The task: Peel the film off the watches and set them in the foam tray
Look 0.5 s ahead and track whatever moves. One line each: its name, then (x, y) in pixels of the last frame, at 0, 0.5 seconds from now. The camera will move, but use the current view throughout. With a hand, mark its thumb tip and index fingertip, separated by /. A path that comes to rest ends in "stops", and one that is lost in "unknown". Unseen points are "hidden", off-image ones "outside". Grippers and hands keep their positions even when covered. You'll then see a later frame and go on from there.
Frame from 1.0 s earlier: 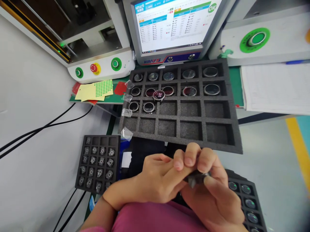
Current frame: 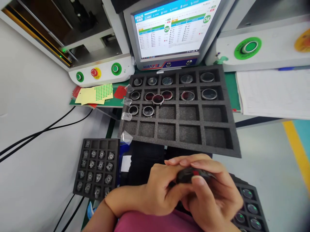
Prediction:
black round smartwatch with red button: (194, 175) (182, 169)
left hand: (193, 184)/(193, 181) (172, 164)/(189, 179)
right hand: (194, 173)/(191, 168) (178, 176)/(198, 157)

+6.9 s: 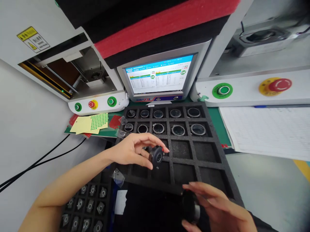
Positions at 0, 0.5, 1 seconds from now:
black round smartwatch: (156, 156) (168, 194) (166, 177)
left hand: (156, 172)/(165, 149) (166, 228)/(184, 184) (170, 197)/(177, 166)

